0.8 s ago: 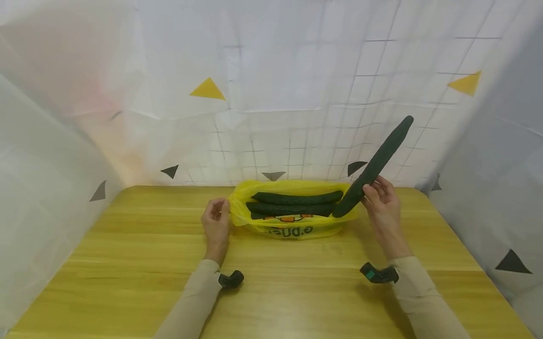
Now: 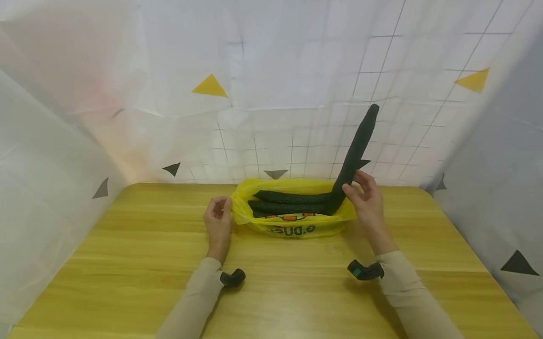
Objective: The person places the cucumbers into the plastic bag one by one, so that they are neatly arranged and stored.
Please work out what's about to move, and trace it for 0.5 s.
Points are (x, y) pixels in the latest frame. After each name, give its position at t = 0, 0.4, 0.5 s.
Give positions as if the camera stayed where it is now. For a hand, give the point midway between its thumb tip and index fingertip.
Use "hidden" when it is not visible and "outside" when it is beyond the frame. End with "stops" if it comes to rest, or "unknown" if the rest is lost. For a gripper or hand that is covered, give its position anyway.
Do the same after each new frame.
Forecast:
long dark green cucumber: (354, 157) (338, 159) hidden

